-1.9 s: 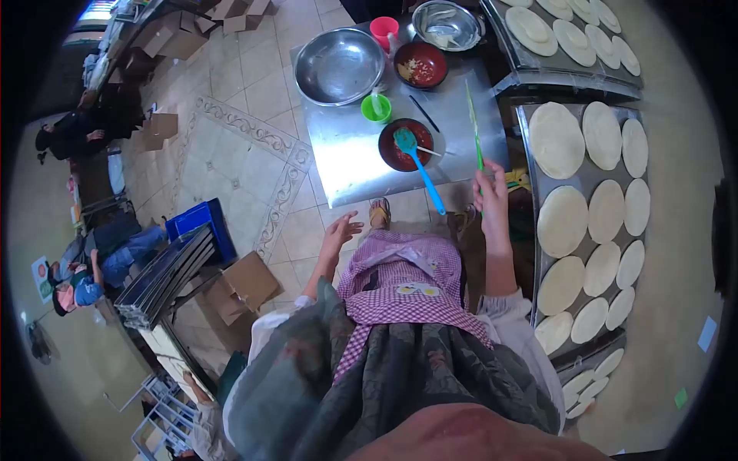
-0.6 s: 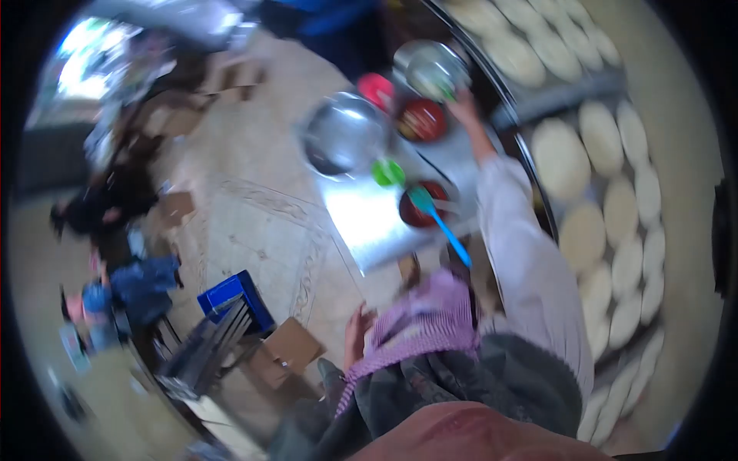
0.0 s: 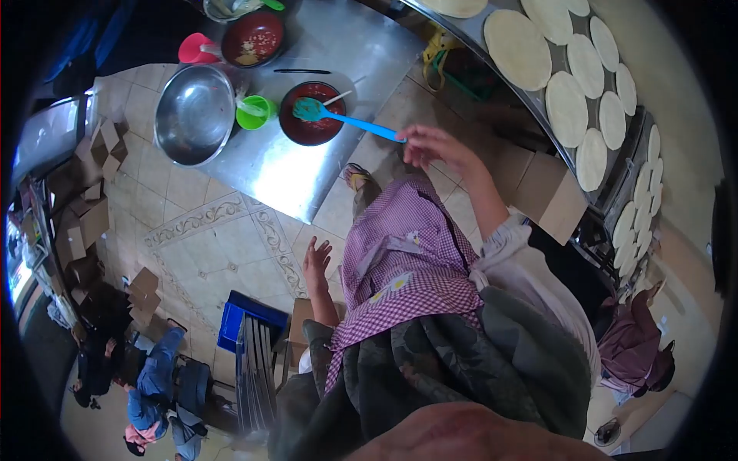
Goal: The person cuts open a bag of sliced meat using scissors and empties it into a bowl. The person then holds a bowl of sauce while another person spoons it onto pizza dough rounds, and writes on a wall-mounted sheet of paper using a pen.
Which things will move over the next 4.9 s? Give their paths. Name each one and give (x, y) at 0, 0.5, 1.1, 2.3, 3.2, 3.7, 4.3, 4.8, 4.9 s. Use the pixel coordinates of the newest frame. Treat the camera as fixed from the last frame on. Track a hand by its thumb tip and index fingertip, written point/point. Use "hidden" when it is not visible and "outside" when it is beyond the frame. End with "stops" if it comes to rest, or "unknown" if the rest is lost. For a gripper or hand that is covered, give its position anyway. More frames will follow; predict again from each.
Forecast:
clear plastic meat bag: hidden hidden hidden hidden (371, 258) (307, 312) (321, 378) (343, 390) (358, 396)
pink meat slices: hidden hidden hidden hidden (359, 254) (299, 313) (318, 379) (343, 391) (359, 398)
left hand: (311, 248)/(314, 237) (275, 210)/(271, 212) (282, 208)/(268, 210) (293, 200)/(276, 203) (333, 262)/(366, 247) (297, 333)/(293, 303) (324, 395)/(308, 368) (355, 398)/(339, 380) (358, 405)/(344, 388)
right hand: (413, 140)/(401, 140) (455, 128)/(454, 126) (450, 68)/(455, 63) (487, 72)/(480, 69) (409, 275)/(414, 282) (315, 308)/(309, 292) (293, 389)/(294, 381) (332, 402)/(330, 391) (357, 423)/(354, 414)

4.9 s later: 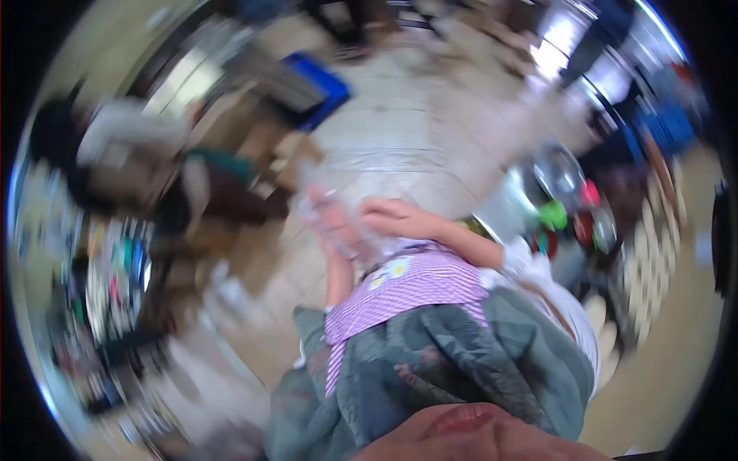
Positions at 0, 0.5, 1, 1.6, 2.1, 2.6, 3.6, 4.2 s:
clear plastic meat bag: (337, 219) (324, 190) (517, 221) (570, 254) (574, 229) (490, 177) (473, 183) (453, 193)
pink meat slices: (332, 219) (322, 188) (517, 223) (569, 254) (574, 229) (484, 177) (469, 180) (452, 192)
left hand: (325, 214)/(352, 206) (316, 172)/(343, 176) (503, 217)/(504, 220) (564, 273)/(573, 256) (559, 180)/(565, 203) (470, 146)/(477, 154) (449, 151)/(462, 158) (435, 161)/(445, 168)
right hand: (371, 220)/(365, 217) (335, 217)/(329, 221) (521, 222)/(510, 232) (584, 243)/(581, 236) (593, 243)/(589, 239) (539, 182)/(522, 180) (539, 152)/(536, 151) (540, 128)/(542, 128)

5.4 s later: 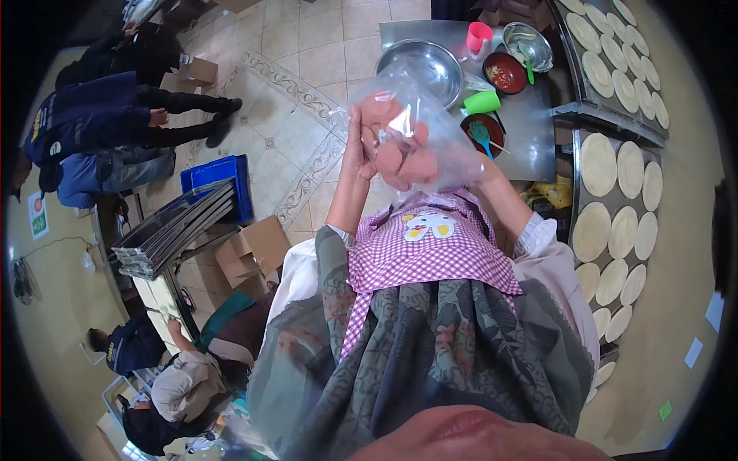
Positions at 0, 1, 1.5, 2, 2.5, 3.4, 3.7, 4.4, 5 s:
clear plastic meat bag: (406, 136) (391, 125) (386, 117) (399, 58) (440, 49) (441, 64) (458, 60) (458, 41) (573, 107)
pink meat slices: (398, 143) (382, 133) (380, 125) (396, 65) (434, 54) (432, 68) (452, 64) (429, 49) (429, 49)
black-handled scissors: hidden (480, 164) (451, 135) (450, 43) (496, 14) (493, 28) (514, 39) (570, 58) (611, 88)
left hand: (349, 107)/(379, 100) (358, 115)/(360, 106) (363, 104)/(365, 99) (390, 42)/(391, 42) (431, 30)/(429, 34) (428, 39)/(426, 54) (448, 30)/(438, 47) (458, 14)/(450, 27) (554, 84)/(545, 73)
right hand: (436, 161)/(423, 145) (472, 179)/(465, 163) (447, 154)/(442, 143) (443, 85)/(438, 78) (473, 59)/(468, 59) (467, 63)/(464, 66) (481, 84)/(485, 92) (517, 116)/(519, 117) (581, 124)/(591, 125)

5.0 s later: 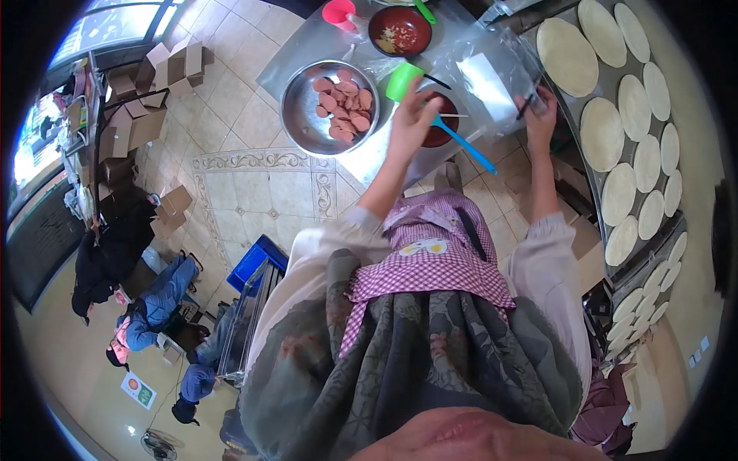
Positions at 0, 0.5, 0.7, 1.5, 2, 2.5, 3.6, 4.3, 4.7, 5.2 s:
clear plastic meat bag: (496, 83) (452, 72) (416, 74) (416, 74) (416, 74) (416, 74) (416, 74) (416, 74) (416, 74) hidden
black-handled scissors: (527, 101) (477, 87) (446, 88) (428, 94) (428, 94) (428, 94) (428, 94) (428, 94) hidden hidden
blue silicone spatula: (461, 142) (461, 142) (461, 142) (415, 148) (274, 136) (284, 109) (268, 121) stops
red and black sauce bowl: (434, 120) (434, 120) (434, 120) (434, 120) (434, 120) (434, 120) (398, 137) (390, 115) (406, 95) (467, 177)
white plastic spoon: (451, 115) (451, 115) (451, 115) (451, 115) (378, 125) (404, 124) (397, 131) (407, 118) (425, 131) (490, 259)
left hand: (441, 99)/(423, 76) (377, 176)/(369, 168) (379, 150)/(370, 146) (407, 170)/(412, 165) (296, 149)/(294, 147) (295, 129)/(288, 127) (374, 156)/(369, 147) (360, 157)/(341, 129) (365, 154)/(347, 116) (465, 255)/(471, 239)
right hand: (521, 95)/(539, 84) (473, 96)/(479, 68) (456, 90)/(455, 59) (425, 125)/(432, 134) (361, 148)/(360, 148) (414, 125)/(415, 117) (410, 137)/(409, 135) (426, 151)/(428, 144) (440, 180)/(442, 174) (494, 304)/(497, 302)

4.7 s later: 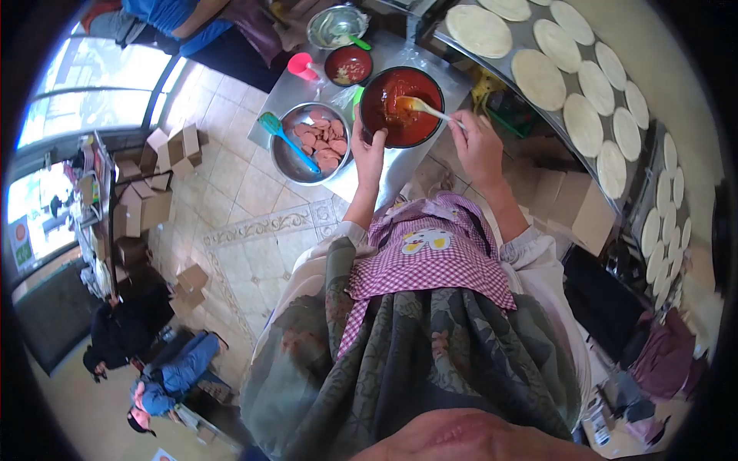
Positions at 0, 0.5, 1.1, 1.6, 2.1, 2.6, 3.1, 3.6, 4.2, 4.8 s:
red and black sauce bowl: (401, 107) (504, 199) (556, 320) (543, 376) (546, 407) (532, 433) (525, 427) (515, 438) (513, 437) (506, 443)
white plastic spoon: (428, 109) (501, 188) (536, 305) (521, 362) (532, 398) (516, 412) (521, 408) (514, 421) (514, 420) (509, 428)
left hand: (385, 131)/(363, 104) (500, 206)/(500, 193) (570, 323)/(570, 317) (556, 378)/(554, 373) (556, 411)/(554, 407) (540, 436)/(537, 432) (530, 433)/(529, 431) (515, 448)/(515, 444) (514, 445)/(514, 442) (506, 454)/(506, 449)
right hand: (454, 124)/(454, 119) (545, 250)/(547, 248) (549, 362)/(551, 361) (538, 400)/(536, 403) (541, 433)/(539, 433) outside outside outside outside outside

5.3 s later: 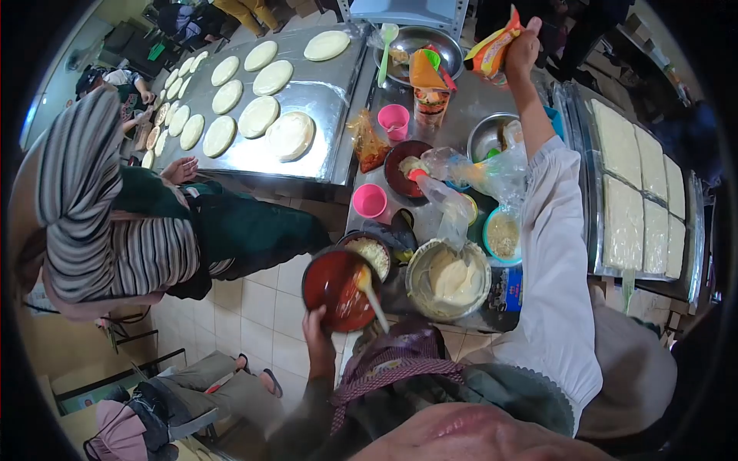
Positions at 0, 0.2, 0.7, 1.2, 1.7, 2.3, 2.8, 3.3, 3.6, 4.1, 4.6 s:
red and black sauce bowl: (341, 290) (371, 240) (367, 237) (364, 253) (455, 222) (500, 180) (507, 166) (500, 158) (492, 137) (475, 167) (451, 209)
white plastic spoon: (372, 298) (405, 255) (404, 267) (401, 283) (486, 251) (530, 201) (542, 183) (536, 173) (530, 149) (512, 175) (489, 226)
orange sauce pouch: (494, 48) (485, 58) (395, 172) (403, 213) (518, 163) (544, 129) (551, 115) (542, 103) (535, 81) (518, 70) (482, 86)
left hand: (322, 309)/(325, 301) (336, 251)/(342, 242) (322, 238)/(335, 233) (322, 250)/(335, 243) (415, 221)/(420, 220) (474, 181)/(472, 184) (480, 168)/(478, 167) (472, 162)/(471, 162) (465, 143)/(462, 144) (441, 176)/(440, 167) (421, 223)/(419, 205)
right hand: (538, 24)/(507, 25) (524, 9)/(503, 19) (410, 84)/(431, 65) (386, 150)/(413, 141) (500, 127)/(512, 126) (526, 108)/(545, 110) (531, 95)/(547, 93) (532, 74)/(543, 78) (563, 47)/(549, 64) (561, 49)/(540, 43) (517, 64)/(495, 67)

